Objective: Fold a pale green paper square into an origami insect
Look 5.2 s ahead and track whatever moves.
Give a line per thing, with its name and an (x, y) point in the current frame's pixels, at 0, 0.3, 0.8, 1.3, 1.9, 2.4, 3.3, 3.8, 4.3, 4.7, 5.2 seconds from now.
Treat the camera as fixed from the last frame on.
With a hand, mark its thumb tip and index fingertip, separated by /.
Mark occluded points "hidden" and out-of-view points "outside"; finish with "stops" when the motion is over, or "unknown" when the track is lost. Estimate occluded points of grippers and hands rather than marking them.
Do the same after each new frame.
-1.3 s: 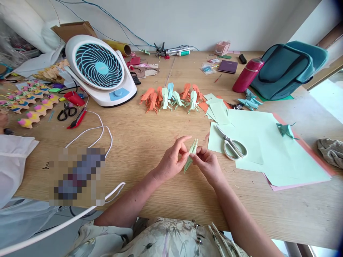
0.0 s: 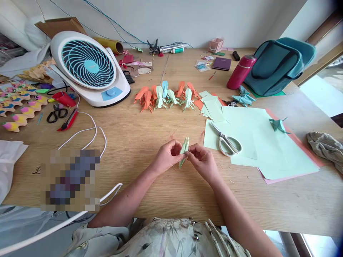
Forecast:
pale green folded origami piece: (184, 152) (177, 145) (172, 139) (180, 115) (182, 115) (183, 115) (183, 116) (183, 116) (183, 116) (183, 116) (186, 118)
white-handled scissors: (226, 141) (226, 141) (223, 140) (208, 148) (197, 160) stops
left hand: (189, 155)/(182, 152) (182, 147)/(177, 145) (177, 137)/(172, 137) (186, 115)/(180, 115) (188, 115)/(182, 114) (191, 117)/(184, 116) (191, 117)/(184, 116) (190, 117)/(184, 116) (191, 116)/(184, 115) (191, 116)/(183, 115) (194, 118)/(186, 118)
right hand: (185, 152)/(185, 153) (215, 143)/(214, 140) (225, 146)/(230, 143) (204, 158)/(199, 154) (198, 170)/(192, 175) (197, 169)/(194, 175) (196, 168)/(193, 173) (197, 168)/(195, 174) (197, 168)/(198, 176) (196, 167)/(199, 178) (196, 167)/(196, 175)

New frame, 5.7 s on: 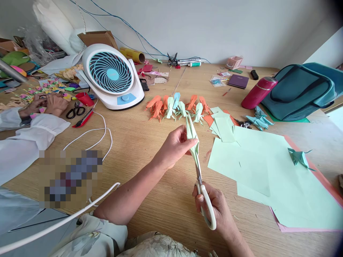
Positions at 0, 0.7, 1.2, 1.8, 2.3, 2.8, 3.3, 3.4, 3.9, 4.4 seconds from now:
left hand: (201, 141)/(193, 138) (203, 145)/(195, 141) (202, 145)/(195, 143) (200, 146)/(194, 144) (201, 147)/(194, 144) (200, 146)/(194, 145) (201, 145)/(194, 143) (201, 144)/(194, 143) (203, 146)/(195, 144) (204, 147)/(196, 145)

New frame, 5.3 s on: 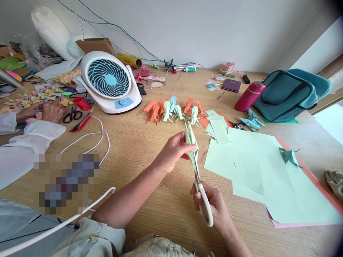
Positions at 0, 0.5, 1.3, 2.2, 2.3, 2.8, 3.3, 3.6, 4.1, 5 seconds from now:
pale green folded origami piece: (192, 146) (179, 141) (178, 168) (184, 166) (183, 166) (182, 166) (183, 168) (183, 168) (183, 168) (185, 173)
white-handled scissors: (199, 186) (206, 187) (225, 168) (229, 175) stops
left hand: (199, 147)/(192, 146) (187, 140)/(181, 139) (184, 169)/(178, 163) (186, 170)/(184, 168) (186, 168)/(183, 168) (184, 165)/(179, 168) (185, 169)/(181, 170) (186, 169)/(182, 170) (186, 169)/(182, 169) (190, 177)/(183, 177)
right hand: (193, 191)/(194, 201) (198, 189)/(203, 196) (218, 175)/(219, 173) (177, 178)/(184, 185) (177, 178)/(184, 185) (184, 176)/(184, 183) (181, 177)/(184, 183) (181, 177)/(183, 183) (181, 177)/(183, 183) (186, 173)/(190, 175)

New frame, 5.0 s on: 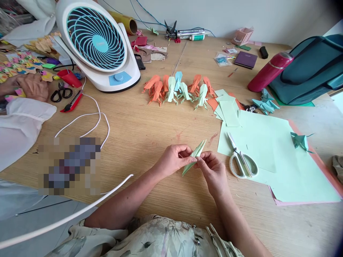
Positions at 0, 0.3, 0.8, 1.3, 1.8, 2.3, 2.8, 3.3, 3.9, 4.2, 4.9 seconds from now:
pale green folded origami piece: (195, 157) (193, 156) (191, 164) (194, 166) (197, 162) (198, 163) (193, 168) (189, 168) (194, 165) stops
left hand: (200, 161)/(191, 161) (197, 160)/(188, 162) (196, 167)/(188, 168) (196, 167)/(187, 170) (200, 168)/(192, 169) (199, 163)/(193, 167) (197, 168)/(190, 168) (192, 168)/(188, 168) (197, 167)/(194, 166) (196, 165)/(191, 165) (194, 168)/(189, 167)
right hand: (196, 157)/(198, 159) (197, 157)/(198, 159) (198, 159)/(201, 157) (193, 165)/(197, 167) (197, 159)/(202, 167) (196, 160)/(202, 167) (192, 161)/(200, 167) (197, 165)/(200, 167) (201, 162)/(204, 164) (200, 162)/(204, 162) (203, 163)/(207, 161)

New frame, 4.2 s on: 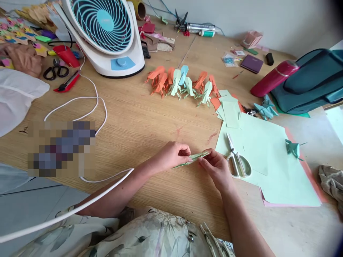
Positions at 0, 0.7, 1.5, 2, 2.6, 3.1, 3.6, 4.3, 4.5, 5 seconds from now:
left hand: (193, 161)/(188, 161) (191, 164)/(186, 162) (189, 162)/(188, 164) (183, 170)/(190, 166) (181, 171)/(189, 167) stops
right hand: (199, 159)/(202, 158) (201, 160)/(204, 159) (198, 161)/(196, 162) (196, 162)/(196, 163) (195, 161)/(196, 163) (192, 161)/(195, 163) (194, 161)/(195, 163) (194, 162)/(195, 163) (193, 162)/(193, 165) (193, 162)/(194, 168)

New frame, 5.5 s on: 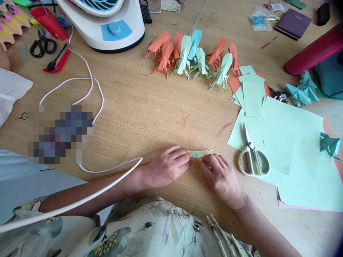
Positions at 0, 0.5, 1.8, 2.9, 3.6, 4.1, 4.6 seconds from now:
right hand: (202, 163)/(199, 166) (204, 169)/(196, 166) (206, 160)/(202, 163) (204, 172)/(196, 166) (202, 174)/(194, 162) (203, 178)/(198, 165) (209, 185)/(203, 172)

